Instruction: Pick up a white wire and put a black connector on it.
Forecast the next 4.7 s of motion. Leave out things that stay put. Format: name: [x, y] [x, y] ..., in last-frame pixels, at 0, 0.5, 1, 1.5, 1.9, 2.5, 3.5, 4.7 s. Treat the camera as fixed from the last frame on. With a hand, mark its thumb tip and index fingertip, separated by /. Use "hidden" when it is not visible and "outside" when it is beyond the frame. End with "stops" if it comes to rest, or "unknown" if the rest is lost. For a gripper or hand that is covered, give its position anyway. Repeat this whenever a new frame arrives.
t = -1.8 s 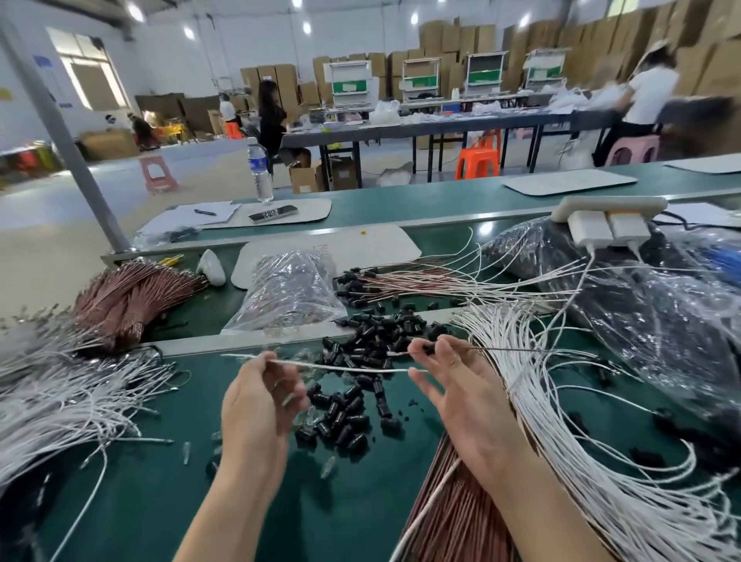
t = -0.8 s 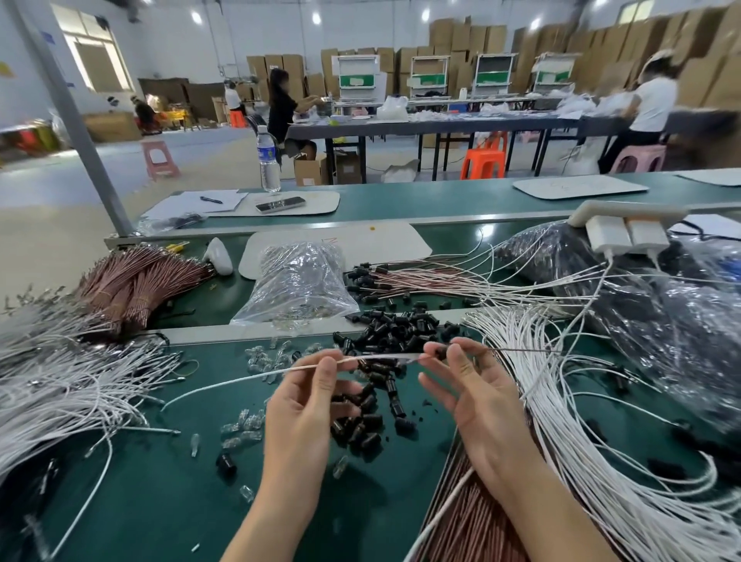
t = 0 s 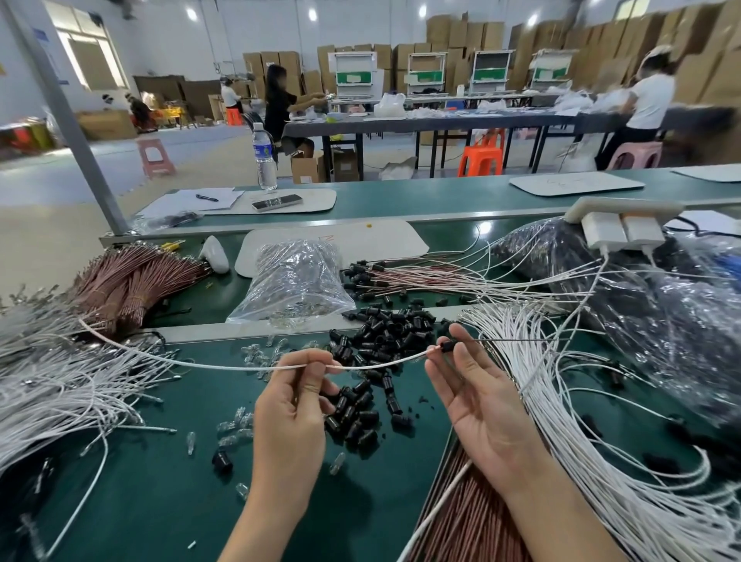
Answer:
white wire: [249, 369] [258, 391] [232, 418] [244, 404] [277, 406] [284, 394] [408, 325] [511, 382]
brown wire: [500, 341] [490, 344] [482, 355] [473, 361] [465, 368] [454, 371] [362, 344] [472, 373]
black connector: [448, 345] [439, 354] [427, 359] [403, 368] [390, 379] [374, 376] [277, 349] [414, 376]
left hand: [314, 365]/[336, 363] [324, 365]/[341, 354] [322, 360]/[332, 344] [354, 371]/[360, 359] [377, 381]/[388, 373] [359, 376]/[363, 359] [263, 355]/[272, 348] [383, 388]/[386, 379]
right hand: [453, 350]/[442, 330] [449, 352]/[435, 341] [436, 357]/[424, 347] [414, 370]/[408, 356] [396, 379]/[389, 366] [411, 362]/[400, 358] [553, 322]/[525, 320] [394, 383]/[392, 367]

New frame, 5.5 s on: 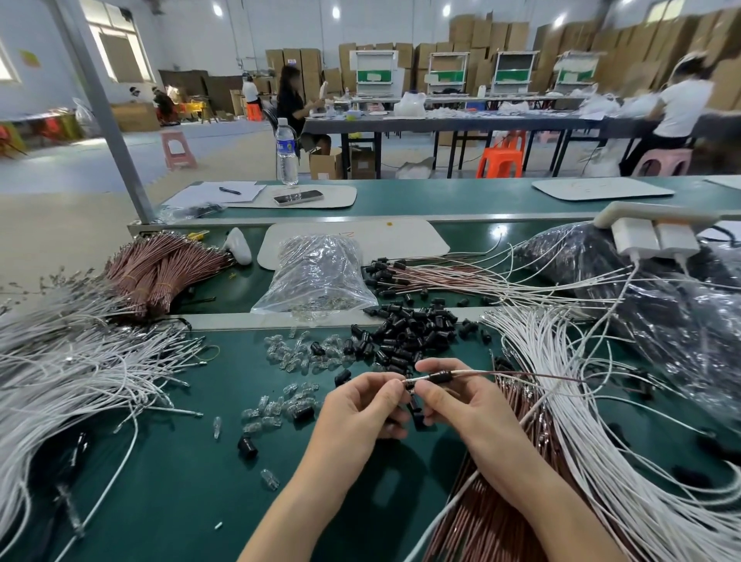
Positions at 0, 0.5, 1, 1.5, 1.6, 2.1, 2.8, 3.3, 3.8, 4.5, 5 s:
black connector: [440, 377] [433, 381] [437, 379] [436, 380] [435, 381] [433, 383] [434, 377] [442, 373] [448, 369] stops
left hand: [397, 384]/[406, 386] [397, 392]/[404, 392] [405, 393]/[414, 393] [401, 386]/[415, 398] [401, 388]/[413, 402] [400, 391]/[409, 401] [403, 387]/[410, 399] [355, 369]/[358, 374] [314, 379]/[313, 379] [405, 385]/[414, 373] [406, 389]/[416, 375]
right hand: [415, 386]/[414, 367] [409, 390]/[411, 373] [415, 390]/[411, 373] [411, 391]/[409, 371] [411, 391]/[407, 372] [407, 395]/[414, 349] [413, 387]/[405, 368] [418, 378]/[407, 380] [425, 372]/[413, 376] [432, 369]/[415, 368] [427, 372]/[411, 373]

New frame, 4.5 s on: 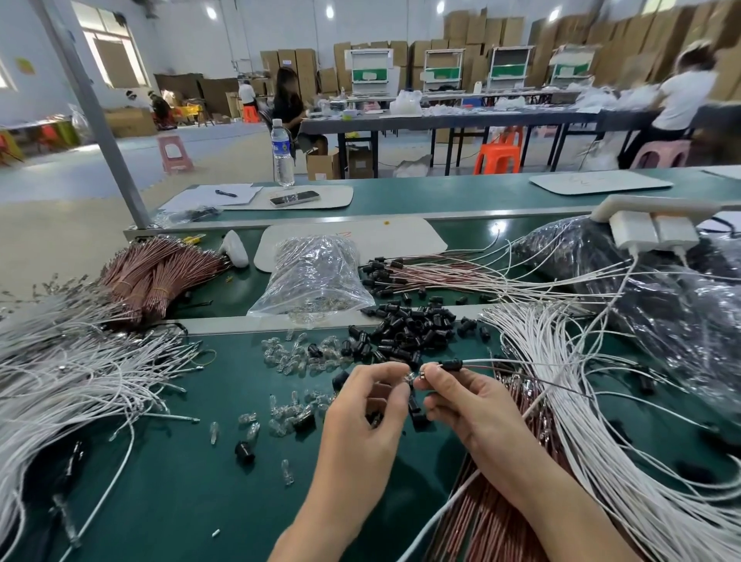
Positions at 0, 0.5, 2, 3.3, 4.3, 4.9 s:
black connector: [452, 365] [447, 368] [448, 367] [447, 368] [443, 371] [434, 368]
right hand: [430, 369]/[413, 368] [425, 372]/[409, 374] [426, 372]/[409, 378] [426, 376]/[410, 381] [420, 376]/[404, 378] [423, 372]/[397, 372]

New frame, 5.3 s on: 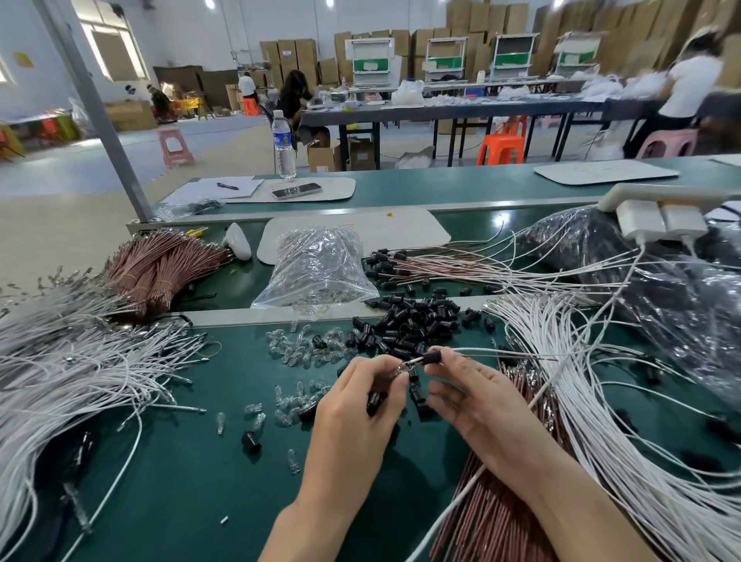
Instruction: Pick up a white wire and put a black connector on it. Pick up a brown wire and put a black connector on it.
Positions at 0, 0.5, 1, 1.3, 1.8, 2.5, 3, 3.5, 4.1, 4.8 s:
white wire: [527, 355] [526, 358] [521, 361] [511, 365] [502, 366] [502, 371] [444, 343] [489, 256] hidden hidden
brown wire: [493, 356] [491, 361] [488, 362] [479, 369] [473, 373] [473, 367] [402, 342] [456, 258] hidden hidden
black connector: [432, 357] [422, 370] [412, 368] [393, 373] [380, 379] [376, 376] [306, 340] [390, 253] hidden hidden
left hand: [405, 377]/[405, 367] [410, 387]/[411, 370] [402, 378]/[406, 364] [412, 379]/[402, 383] [395, 375]/[388, 406] [394, 372]/[391, 396] [317, 342]/[332, 345] [384, 240]/[386, 255] [450, 423]/[422, 442] [434, 439]/[441, 428]
right hand: [442, 354]/[423, 357] [432, 360]/[415, 374] [432, 363]/[424, 354] [420, 367]/[409, 360] [422, 374]/[408, 375] [420, 363]/[408, 361] [474, 339]/[445, 341] [494, 250]/[481, 261] [522, 297]/[506, 281] [532, 339]/[516, 319]

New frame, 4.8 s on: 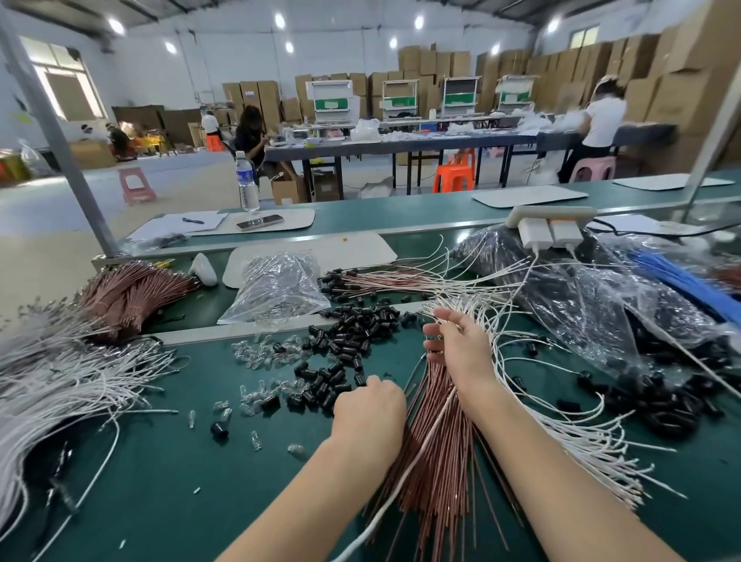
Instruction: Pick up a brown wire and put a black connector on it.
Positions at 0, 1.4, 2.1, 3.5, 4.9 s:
brown wire: hidden [299, 340] [302, 339] [304, 340] [372, 351]
black connector: hidden [382, 357] [382, 342] [372, 336] [355, 347]
left hand: [373, 413]/[379, 406] [278, 339]/[281, 335] [279, 339]/[281, 334] [282, 335]/[289, 337] [349, 352]/[356, 352]
right hand: [446, 327]/[432, 313] [369, 363]/[369, 361] [387, 345]/[374, 334] [377, 336]/[372, 327] [353, 354]/[364, 356]

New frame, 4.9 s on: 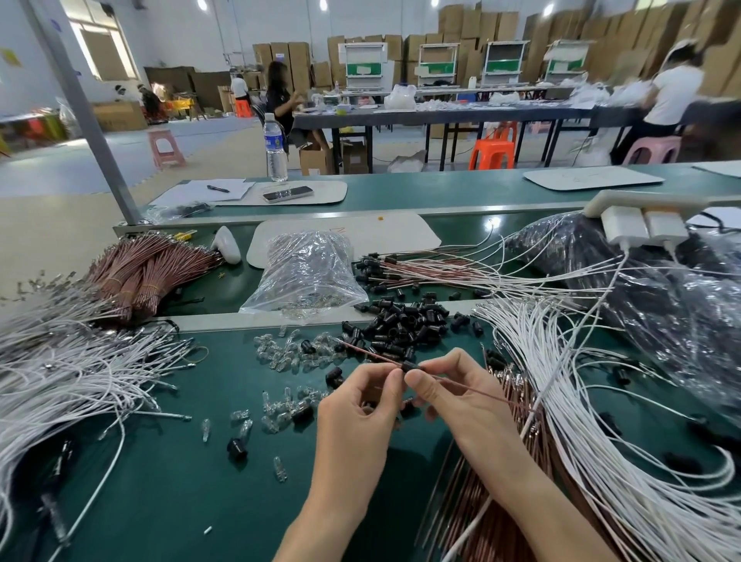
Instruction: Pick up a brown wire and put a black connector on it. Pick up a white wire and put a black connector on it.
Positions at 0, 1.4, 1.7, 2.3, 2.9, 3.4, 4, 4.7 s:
brown wire: [431, 374] [445, 353] [476, 366] [648, 366] [711, 389] [587, 337] [520, 355] [526, 353]
black connector: [409, 367] [429, 354] [405, 370] [591, 338] [619, 344] [519, 330] [464, 351] [469, 346]
white wire: hidden hidden hidden hidden hidden hidden [337, 365] [257, 374]
left hand: [400, 372]/[409, 373] [371, 362]/[370, 348] [392, 375]/[391, 358] [462, 367]/[469, 380] [525, 351]/[519, 370] [324, 258]/[338, 257] [292, 347]/[307, 347] [324, 349]/[337, 351]
right hand: [408, 379]/[418, 378] [441, 354]/[433, 341] [416, 369]/[411, 354] [601, 344]/[610, 331] [635, 351]/[648, 333] [516, 332]/[511, 319] [472, 353]/[457, 339] [472, 353]/[463, 334]

